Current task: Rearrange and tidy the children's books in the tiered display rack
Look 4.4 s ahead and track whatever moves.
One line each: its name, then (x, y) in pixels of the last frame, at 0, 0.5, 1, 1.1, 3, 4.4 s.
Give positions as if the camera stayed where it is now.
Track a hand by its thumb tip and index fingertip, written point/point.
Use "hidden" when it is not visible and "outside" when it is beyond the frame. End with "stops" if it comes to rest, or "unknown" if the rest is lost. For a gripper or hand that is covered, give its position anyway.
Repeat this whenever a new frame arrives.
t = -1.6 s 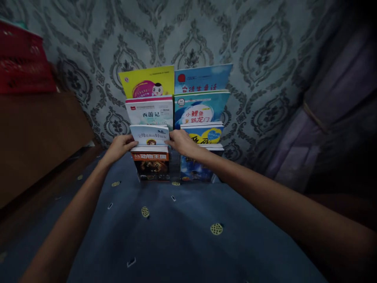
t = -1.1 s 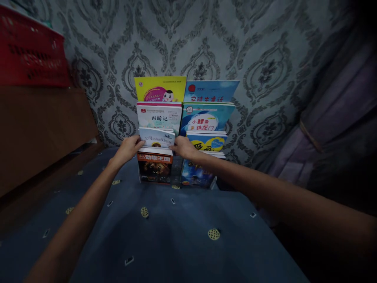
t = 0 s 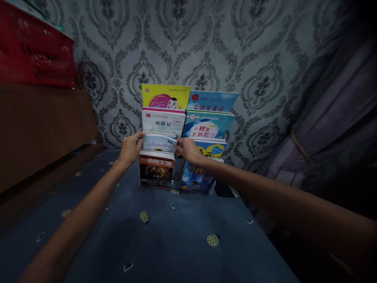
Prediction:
left hand: (143, 138)/(146, 135) (144, 143)/(144, 143) (143, 145)/(143, 149) (143, 145)/(143, 149) (153, 139)/(150, 138) (144, 146)/(145, 142)

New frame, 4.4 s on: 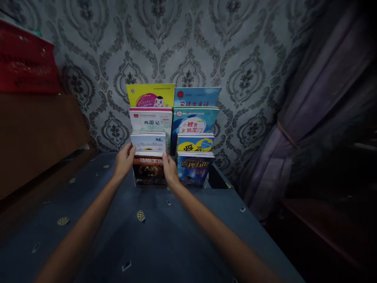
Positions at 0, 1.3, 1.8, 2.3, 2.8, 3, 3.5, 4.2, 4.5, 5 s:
light blue book with a girl in a straw hat on the cover: (149, 145) (158, 146) (161, 146) (151, 146) (145, 145) (145, 145) (144, 147) (149, 144) (161, 106) (214, 182)
left hand: (134, 147)/(136, 143) (153, 147)/(155, 132) (158, 145)/(163, 136) (132, 144)/(132, 135) (132, 144)/(130, 140) (132, 147)/(133, 139) (132, 154)/(140, 145) (137, 151)/(138, 151) (136, 151)/(135, 152) (137, 142)/(142, 137)

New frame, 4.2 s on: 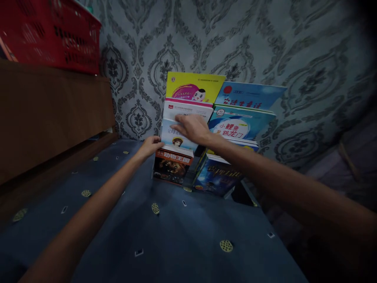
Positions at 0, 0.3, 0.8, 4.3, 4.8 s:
light blue book with a girl in a straw hat on the cover: (178, 139) (211, 100) (259, 202) (183, 236) (183, 232)
left hand: (164, 144)/(164, 144) (162, 144)/(161, 144) (167, 135)/(173, 131) (159, 135)/(159, 125) (157, 142)/(160, 132)
right hand: (172, 126)/(175, 125) (222, 66)/(231, 70) (294, 180)/(286, 187) (210, 214)/(200, 198) (184, 146)/(177, 134)

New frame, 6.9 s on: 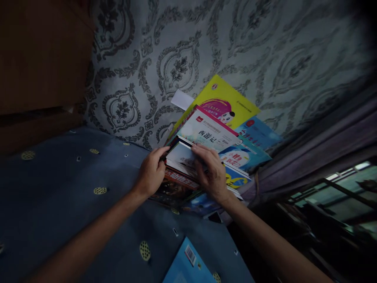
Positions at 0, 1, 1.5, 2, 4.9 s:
light blue book with a girl in a straw hat on the cover: (186, 271) (186, 271) outside outside (188, 275)
left hand: (161, 162)/(171, 148) (173, 181)/(174, 174) outside outside (214, 158)/(212, 151)

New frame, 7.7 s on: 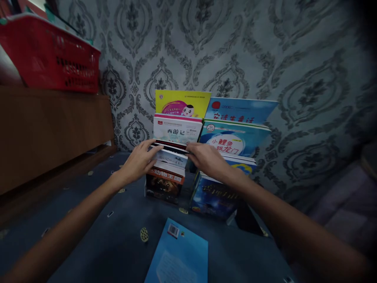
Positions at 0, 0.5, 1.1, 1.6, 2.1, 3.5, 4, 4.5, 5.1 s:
light blue book with a girl in a straw hat on the cover: (178, 260) (178, 260) (178, 260) (178, 260) (178, 260) (172, 276) (173, 265) (185, 242) (172, 234)
dark blue military sports book: (171, 149) (169, 147) (170, 147) (168, 148) (168, 142) (87, 191) (100, 221) (103, 229) (99, 237)
left hand: (154, 158)/(162, 147) (148, 153)/(151, 143) (153, 149)/(153, 149) (154, 148)/(152, 148) (154, 139)/(151, 140) (65, 171)/(61, 166) (91, 196)/(85, 197) (91, 207)/(89, 204) (149, 238)/(154, 234)
right hand: (189, 154)/(188, 157) (189, 153)/(186, 155) (190, 152)/(186, 154) (187, 149)/(186, 153) (185, 145)/(187, 149) outside outside outside/(185, 276) (184, 247)/(182, 236)

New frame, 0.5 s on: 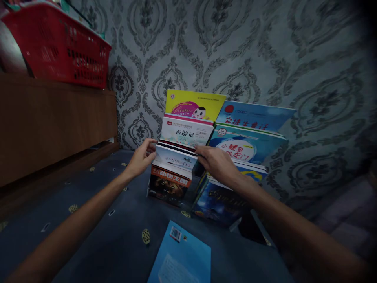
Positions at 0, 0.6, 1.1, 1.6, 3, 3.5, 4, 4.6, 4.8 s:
light blue book with a girl in a straw hat on the cover: (181, 262) (181, 262) (181, 262) (181, 262) (173, 281) (174, 270) (190, 247) (176, 238) (171, 200)
dark blue military sports book: (177, 148) (177, 148) (175, 149) (176, 143) (92, 189) (102, 219) (104, 227) (101, 236) (101, 236)
left hand: (155, 153)/(159, 143) (161, 149)/(160, 149) (161, 148)/(159, 148) (162, 139)/(159, 140) (71, 167)/(68, 161) (94, 193)/(88, 194) (93, 204)/(91, 201) (157, 242)/(160, 238) (149, 202)/(154, 193)
right hand: (198, 156)/(194, 158) (198, 155)/(194, 156) (195, 152)/(193, 156) (194, 148)/(195, 152) outside outside outside (198, 257)/(192, 244) (193, 230)/(190, 226)

